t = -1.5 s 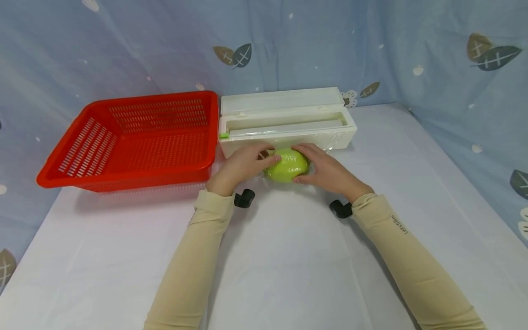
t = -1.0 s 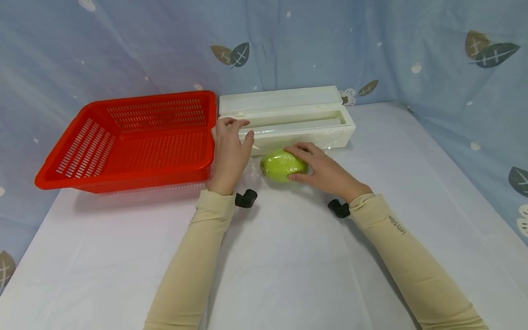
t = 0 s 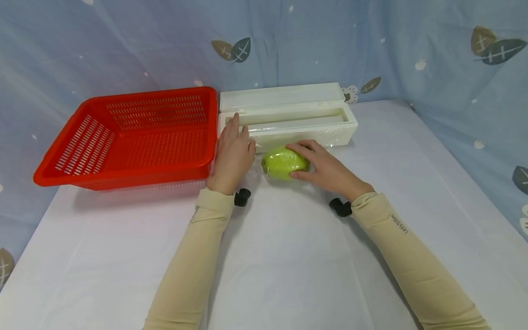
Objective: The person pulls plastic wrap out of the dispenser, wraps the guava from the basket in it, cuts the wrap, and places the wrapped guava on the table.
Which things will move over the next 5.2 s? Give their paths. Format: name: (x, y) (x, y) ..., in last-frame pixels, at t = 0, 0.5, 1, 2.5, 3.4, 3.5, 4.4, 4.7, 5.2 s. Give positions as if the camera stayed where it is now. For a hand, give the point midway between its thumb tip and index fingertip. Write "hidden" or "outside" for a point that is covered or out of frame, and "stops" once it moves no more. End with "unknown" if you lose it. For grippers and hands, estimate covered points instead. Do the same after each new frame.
left hand: (246, 133) (248, 133) (232, 125) (236, 125) (236, 128) (237, 129) (237, 130) (239, 132) (242, 133)

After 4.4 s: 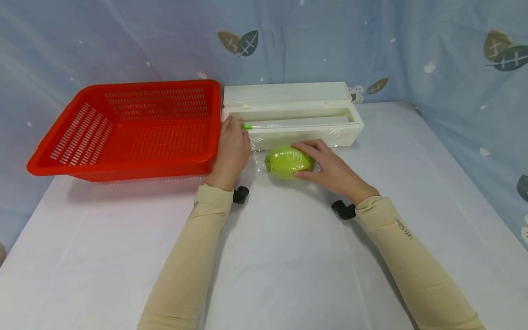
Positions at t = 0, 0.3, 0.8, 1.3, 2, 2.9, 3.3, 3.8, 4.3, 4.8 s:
green slide cutter: (248, 126) (249, 127) (251, 127) (258, 128) (266, 127) (273, 126) (279, 126) (284, 126) stops
left hand: (242, 126) (244, 128) (247, 130) (252, 131) (260, 132) (272, 131) (275, 134) (280, 136) (287, 145) (290, 147)

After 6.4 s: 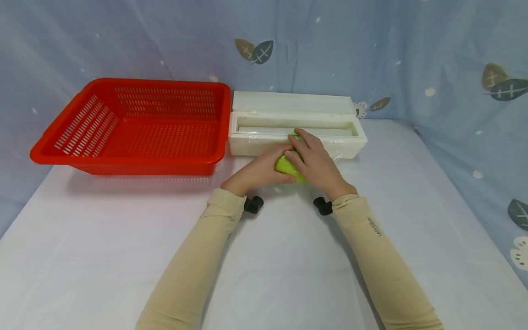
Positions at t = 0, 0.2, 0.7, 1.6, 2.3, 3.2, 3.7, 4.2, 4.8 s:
clear plastic wrap sheet: (285, 160) (285, 160) (286, 159) (294, 156) (301, 154) (304, 154) (306, 155) stops
right hand: (287, 145) (286, 144) (289, 142) (297, 139) (308, 138) (316, 136) (321, 135) (327, 135) (328, 133)

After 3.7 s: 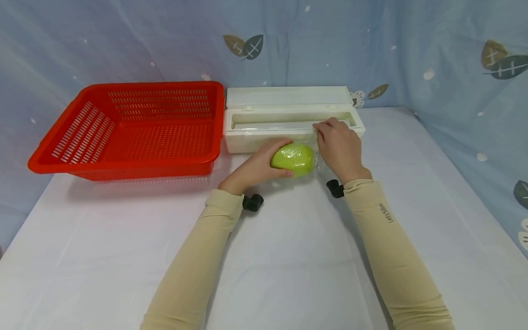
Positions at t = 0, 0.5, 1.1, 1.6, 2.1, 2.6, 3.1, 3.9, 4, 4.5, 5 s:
right hand: (316, 128) (322, 127) (323, 125) (326, 124) (328, 124) (332, 125) (335, 124) (341, 124) stops

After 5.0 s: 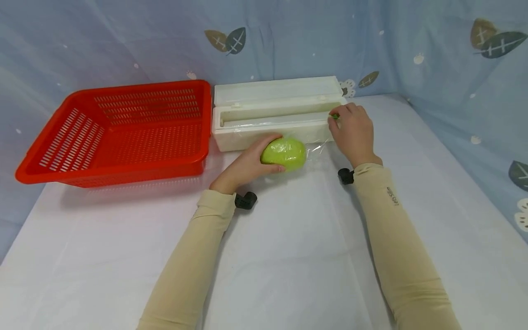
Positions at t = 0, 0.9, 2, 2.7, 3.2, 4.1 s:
green slide cutter: (337, 115) (343, 117) (344, 116) (351, 114) stops
right hand: (332, 115) (341, 114) (341, 114) (350, 111) (345, 135) (327, 132)

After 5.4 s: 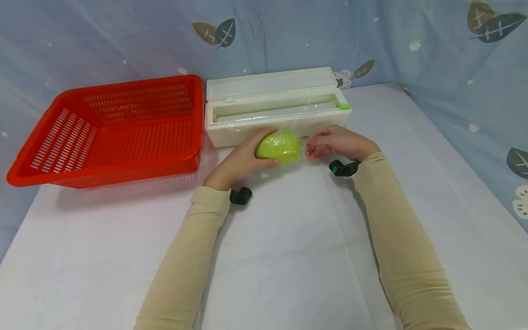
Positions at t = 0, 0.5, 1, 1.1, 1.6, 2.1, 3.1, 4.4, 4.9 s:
clear plastic wrap sheet: (294, 139) (293, 138) (295, 137) (295, 137) (288, 134) (281, 137) (275, 139) (278, 135) (281, 136)
right hand: (306, 145) (301, 148) (302, 139) (303, 136) (299, 126) (285, 125) (268, 139) (280, 123) (288, 127)

